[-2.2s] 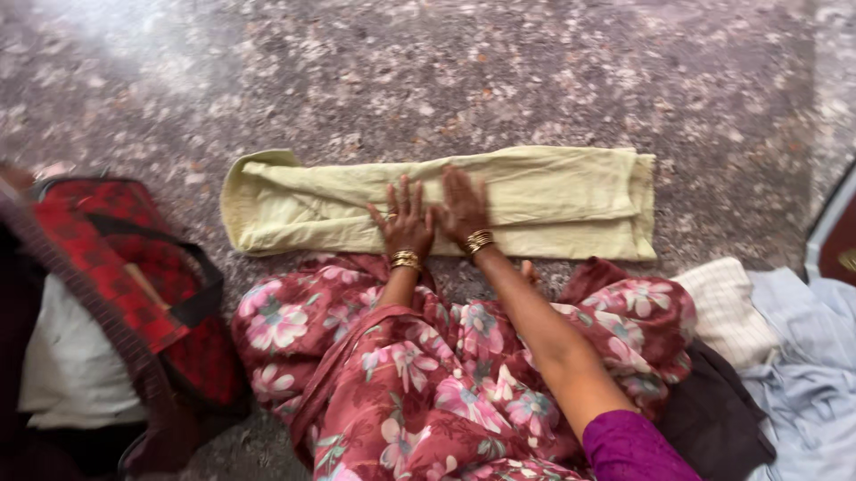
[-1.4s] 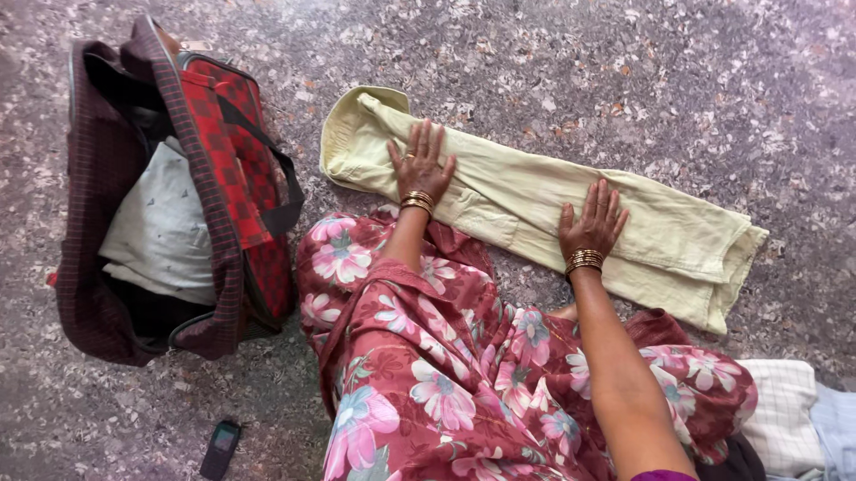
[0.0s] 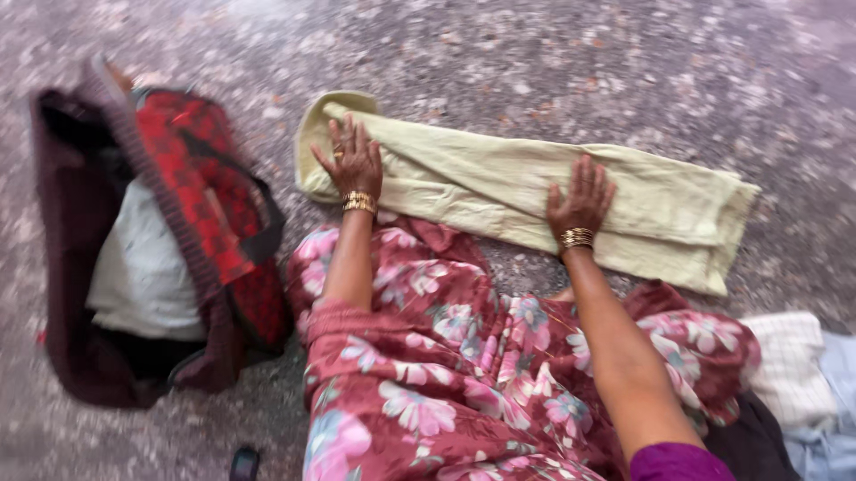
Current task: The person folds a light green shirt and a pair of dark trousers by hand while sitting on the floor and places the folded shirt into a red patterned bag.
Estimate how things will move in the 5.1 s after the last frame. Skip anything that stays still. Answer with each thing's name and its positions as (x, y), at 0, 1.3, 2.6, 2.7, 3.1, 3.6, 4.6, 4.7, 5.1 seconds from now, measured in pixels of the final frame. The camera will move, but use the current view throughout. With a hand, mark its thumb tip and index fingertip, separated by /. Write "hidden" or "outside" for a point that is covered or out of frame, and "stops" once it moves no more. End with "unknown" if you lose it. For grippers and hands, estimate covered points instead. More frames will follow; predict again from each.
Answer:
light green shirt: (522, 194) (522, 192) (495, 196) (495, 198) (500, 202) (526, 216) stops
left hand: (376, 140)/(359, 120) (572, 229)/(577, 197) (540, 242)/(530, 214) (537, 240)/(524, 214) (575, 236)/(588, 213) (564, 252)/(577, 219) (570, 192)/(571, 157) (571, 192)/(572, 157) (546, 216)/(543, 184)
right hand: (554, 186)/(579, 160) (688, 229)/(725, 230) (619, 240)/(635, 223) (618, 237)/(637, 222) (606, 214)/(619, 202) (580, 189)/(602, 163) (593, 188)/(625, 166) (597, 188)/(630, 167) (620, 220)/(655, 202)

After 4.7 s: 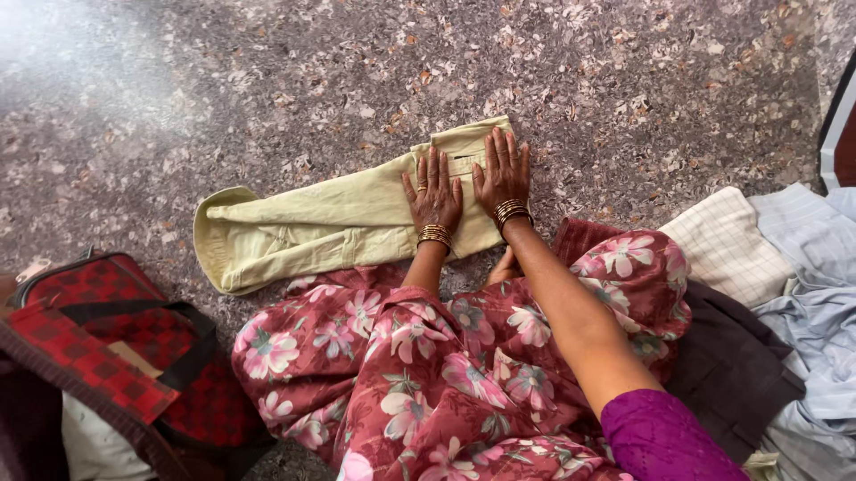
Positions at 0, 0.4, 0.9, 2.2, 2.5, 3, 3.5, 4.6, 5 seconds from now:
light green shirt: (364, 214) (364, 214) (364, 214) (364, 214) (364, 214) (364, 214) (364, 214) (346, 239) (349, 235)
left hand: (455, 182)/(439, 153) (449, 211)/(433, 187) (501, 224)/(495, 193) (483, 228)/(476, 196) (498, 246)/(486, 208) (495, 246)/(488, 210) (491, 250)/(485, 214) (383, 246)/(399, 222) (375, 256)/(368, 242)
right hand: (476, 166)/(492, 135) (510, 182)/(526, 152) (521, 168)/(530, 142) (483, 194)/(492, 161) (482, 181)/(488, 150) (480, 178)/(488, 143) (505, 183)/(513, 151) (388, 234)/(391, 202) (450, 229)/(464, 206)

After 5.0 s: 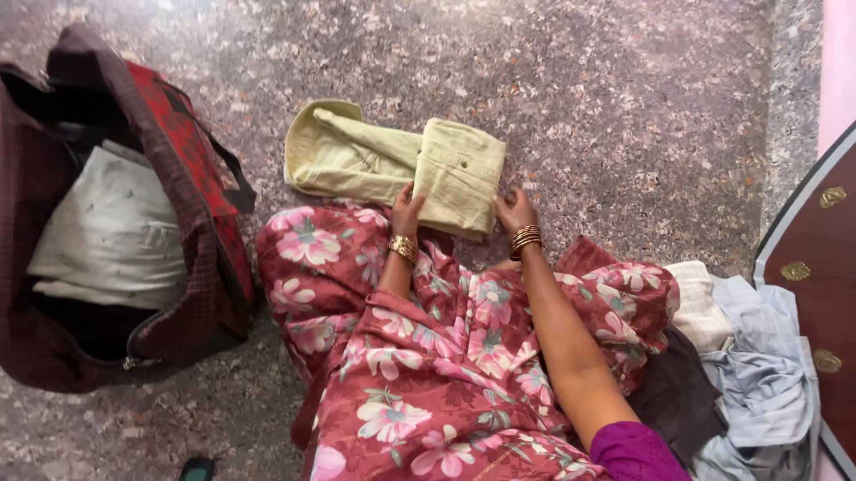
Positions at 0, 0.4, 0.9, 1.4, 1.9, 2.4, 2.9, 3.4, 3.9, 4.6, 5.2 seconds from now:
light green shirt: (401, 166) (408, 175) (426, 175) (435, 169) (435, 169) (443, 169) stops
left hand: (421, 192)/(415, 179) (440, 209)/(426, 189) (481, 186)/(484, 167) (486, 183)/(479, 154) (494, 177)/(493, 150) (489, 177)/(491, 160) (483, 173)/(479, 148) (483, 178)/(478, 155) (490, 172)/(485, 146) (491, 182)/(489, 151) (488, 173)/(481, 150)
right hand: (494, 198)/(511, 186) (499, 207)/(513, 192) (477, 180)/(484, 162) (458, 160)/(468, 139) (506, 142)/(515, 126) (471, 124)/(474, 123) (496, 157)/(506, 136) (500, 181)/(517, 158) (503, 179)/(521, 158) (483, 152)/(491, 137) (498, 169)/(521, 148)

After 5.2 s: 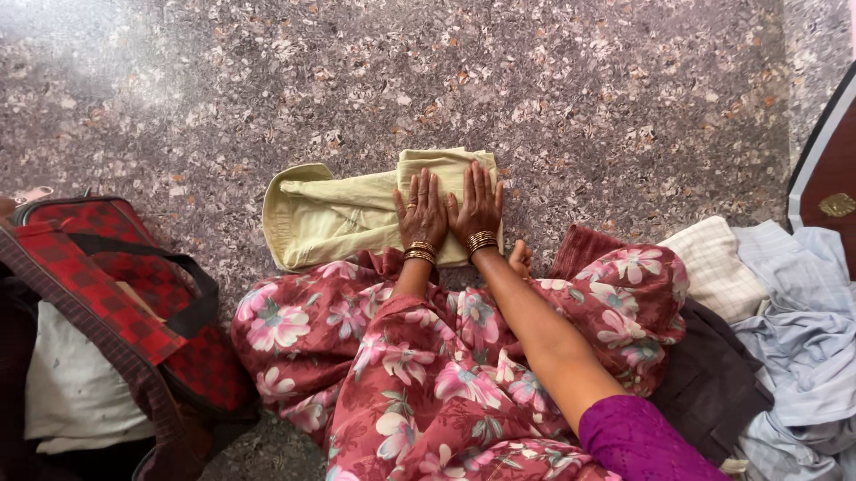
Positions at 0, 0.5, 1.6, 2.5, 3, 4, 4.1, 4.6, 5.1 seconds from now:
light green shirt: (384, 214) (384, 214) (384, 214) (384, 214) (384, 214) (384, 214) (384, 214) (405, 229) (361, 226)
left hand: (443, 200)/(431, 176) (434, 212)/(419, 186) (446, 245)/(438, 215) (446, 233)/(434, 203) (445, 226)/(437, 200) (439, 227)/(431, 200) (438, 225)/(430, 199) (450, 229)/(443, 202) (380, 227)/(403, 213)
right hand: (450, 195)/(471, 167) (440, 221)/(451, 191) (474, 214)/(506, 187) (428, 198)/(443, 169) (451, 182)/(470, 156) (470, 188)/(494, 167) (481, 183)/(510, 163) (496, 207)/(504, 198) (385, 217)/(402, 190)

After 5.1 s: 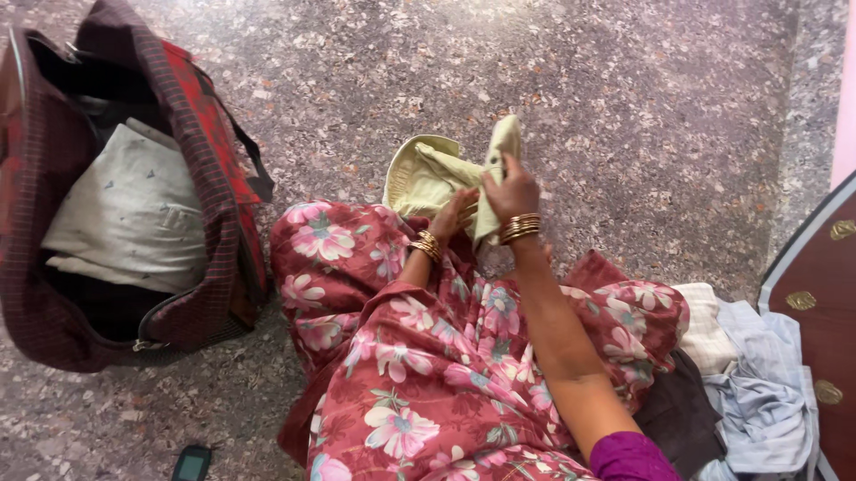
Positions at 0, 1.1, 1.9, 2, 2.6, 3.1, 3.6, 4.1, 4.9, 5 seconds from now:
light green shirt: (457, 179) (501, 196) stops
left hand: (461, 191)/(474, 190) (466, 194)/(451, 184) (503, 184)/(502, 161) (502, 186)/(502, 163) (504, 185)/(502, 161) (504, 186)/(503, 163) (486, 202)/(480, 175) (476, 214)/(470, 189) (458, 219)/(466, 190) (461, 221)/(461, 197)
right hand: (485, 175)/(504, 159) (537, 197)/(544, 186) (506, 180)/(514, 160) (513, 171)/(521, 150) (519, 174)/(546, 154) (515, 167)/(530, 146) (525, 191)/(549, 174) (509, 210)/(532, 189) (515, 233)/(536, 221) (488, 234)/(502, 206)

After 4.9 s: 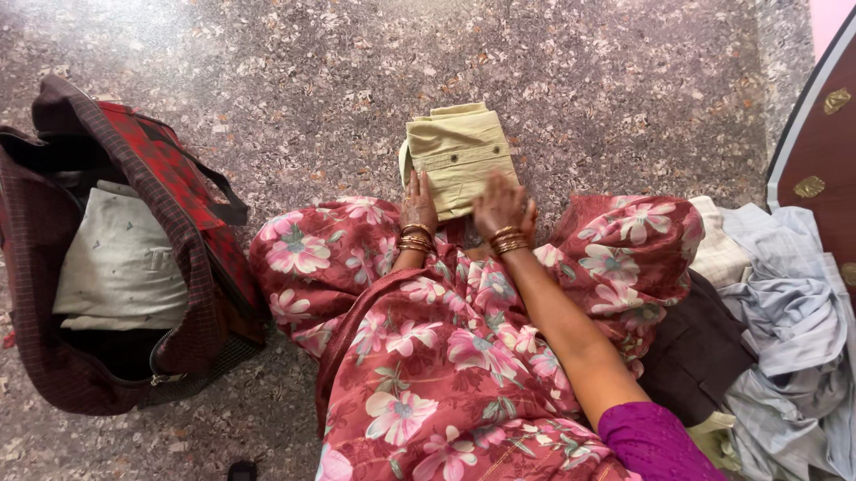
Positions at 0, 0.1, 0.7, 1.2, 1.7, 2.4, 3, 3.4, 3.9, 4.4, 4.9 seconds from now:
light green shirt: (457, 160) (457, 160) (446, 158) (437, 164) (440, 168) (447, 165) (447, 165) (447, 165) (464, 168) (482, 147) (475, 153)
left hand: (421, 199)/(421, 168) (425, 200)/(419, 177) (399, 193)/(393, 187) (400, 189)/(398, 180) (412, 177)/(399, 150) (426, 164)/(414, 140) (427, 163)/(413, 139) (423, 168)/(411, 145) (424, 172)/(412, 149) (409, 176)/(400, 161) (454, 167)/(448, 148)
right hand: (479, 198)/(498, 181) (450, 207)/(457, 175) (402, 189)/(413, 155) (404, 191)/(400, 164) (443, 158)/(443, 135) (439, 135)/(437, 111) (452, 143)/(469, 119) (466, 131)/(489, 107) (485, 160)/(488, 145) (447, 189)/(443, 167) (437, 162)/(442, 139)

